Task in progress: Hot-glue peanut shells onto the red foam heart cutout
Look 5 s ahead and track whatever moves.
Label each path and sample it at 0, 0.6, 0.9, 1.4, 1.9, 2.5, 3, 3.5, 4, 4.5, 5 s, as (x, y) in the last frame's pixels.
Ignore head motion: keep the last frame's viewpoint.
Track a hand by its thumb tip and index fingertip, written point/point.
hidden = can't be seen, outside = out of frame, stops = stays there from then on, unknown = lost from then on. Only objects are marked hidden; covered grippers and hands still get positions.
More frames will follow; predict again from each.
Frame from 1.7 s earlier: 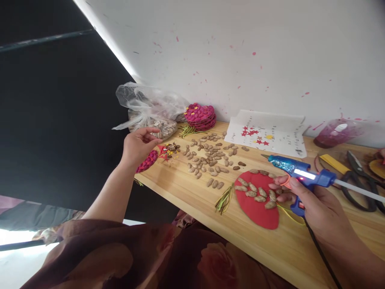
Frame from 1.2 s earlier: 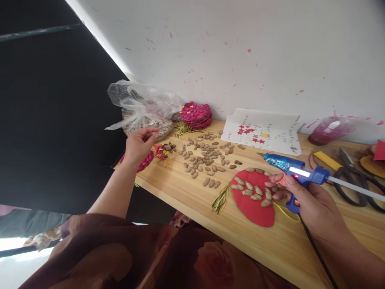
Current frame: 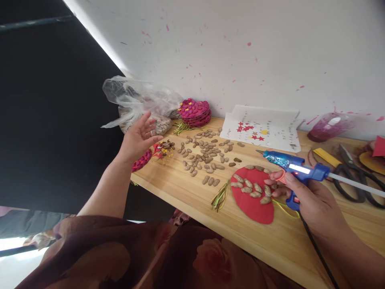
blue hot glue gun: (297, 172) (297, 171) (297, 171) (297, 171) (298, 171) (303, 170) stops
left hand: (163, 140)/(150, 112) (166, 138)/(164, 137) (184, 155)/(187, 153) (182, 147)/(182, 149) (154, 141)/(153, 135) (182, 143)/(178, 143) (170, 137)/(170, 134) (153, 130)/(148, 131) (160, 136)/(144, 110) (144, 134)/(151, 120) (135, 112)/(156, 114)
right hand: (282, 174)/(273, 176) (282, 174)/(274, 176) (282, 174)/(274, 176) (282, 175)/(273, 176) (283, 174)/(274, 177) (288, 173)/(280, 175) (290, 171)/(280, 175) stops

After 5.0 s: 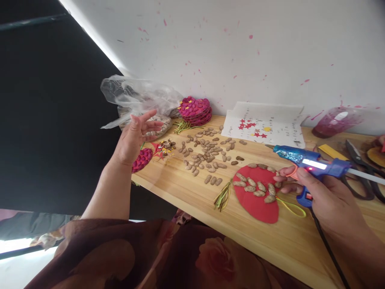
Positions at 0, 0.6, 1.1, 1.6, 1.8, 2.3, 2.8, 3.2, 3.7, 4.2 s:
blue hot glue gun: (312, 166) (311, 166) (315, 165) (317, 166) (317, 166) (316, 166) (327, 167) (349, 166) stops
left hand: (133, 112)/(155, 113) (165, 126)/(158, 125) (217, 155)/(207, 154) (216, 158)/(211, 159) (213, 159)/(210, 160) (224, 164)/(216, 164) (277, 179)/(279, 182) (307, 180)/(302, 185) (308, 183)/(298, 194) (304, 179)/(293, 184)
right hand: (295, 168)/(286, 171) (296, 168)/(285, 172) (299, 169)/(287, 172) (299, 169)/(287, 172) (299, 169)/(288, 172) (300, 167)/(288, 173) (296, 180)/(293, 173) (306, 183)/(304, 166) (304, 188)/(303, 168) (303, 182)/(303, 167)

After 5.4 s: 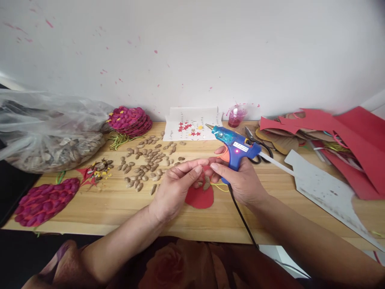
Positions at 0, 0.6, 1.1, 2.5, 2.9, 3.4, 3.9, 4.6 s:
blue hot glue gun: (236, 146) (231, 148) (232, 148) (225, 151) (234, 145) (233, 145) (232, 146) (230, 146)
left hand: (205, 168)/(209, 163) (212, 186)/(216, 166) (209, 182)/(211, 166) (222, 174)/(218, 183) (84, 137)/(87, 143) (89, 154)/(89, 154) (127, 151)/(135, 143) (136, 153)/(141, 141)
right hand: (211, 164)/(217, 153) (212, 169)/(216, 156) (210, 166)/(215, 154) (206, 171)/(213, 160) (211, 159)/(218, 154) stops

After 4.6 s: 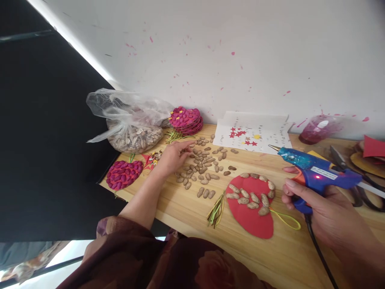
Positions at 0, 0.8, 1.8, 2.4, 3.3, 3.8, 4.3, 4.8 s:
blue hot glue gun: (318, 173) (320, 173) (300, 182) (307, 182) (314, 172) (313, 173) stops
tan peanut shell: hidden hidden hidden hidden hidden hidden (212, 150) (238, 178)
left hand: (188, 152)/(194, 142) (195, 150)/(194, 150) (219, 169)/(222, 170) (212, 157)/(210, 159) (197, 149)/(199, 151) (206, 147)/(206, 148) (209, 150)/(207, 151) (236, 179)/(234, 180)
right hand: (283, 181)/(287, 177) (285, 181)/(285, 176) (275, 193)/(279, 201) (281, 196)/(270, 187) (285, 182)/(289, 187) (286, 183)/(283, 177) (286, 183)/(281, 176) (288, 186)/(281, 176)

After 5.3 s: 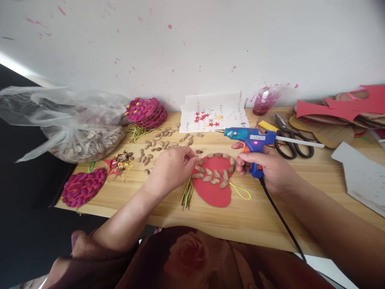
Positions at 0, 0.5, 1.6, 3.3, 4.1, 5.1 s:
tan peanut shell: (200, 162) (201, 162) (203, 160) (195, 161) (195, 161) (195, 153)
left hand: (198, 159)/(195, 163) (200, 177)/(202, 157) (200, 160)/(207, 151) unknown
right hand: (238, 155)/(235, 148) (238, 155)/(235, 149) (235, 160)/(231, 154) (233, 159)/(237, 160) (236, 156)/(234, 151) (235, 156)/(233, 151)

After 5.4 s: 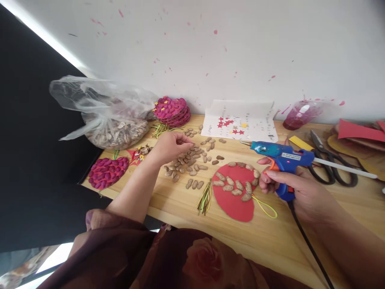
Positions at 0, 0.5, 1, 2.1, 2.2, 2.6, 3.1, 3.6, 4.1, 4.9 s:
left hand: (193, 145)/(190, 147) (194, 138)/(193, 137) (196, 140)/(198, 141) (176, 163)/(180, 163) (178, 165)/(181, 167) (180, 164)/(181, 165) (186, 161)/(186, 164) (186, 158)/(186, 161) (184, 159)/(186, 161) (180, 160)/(184, 159)

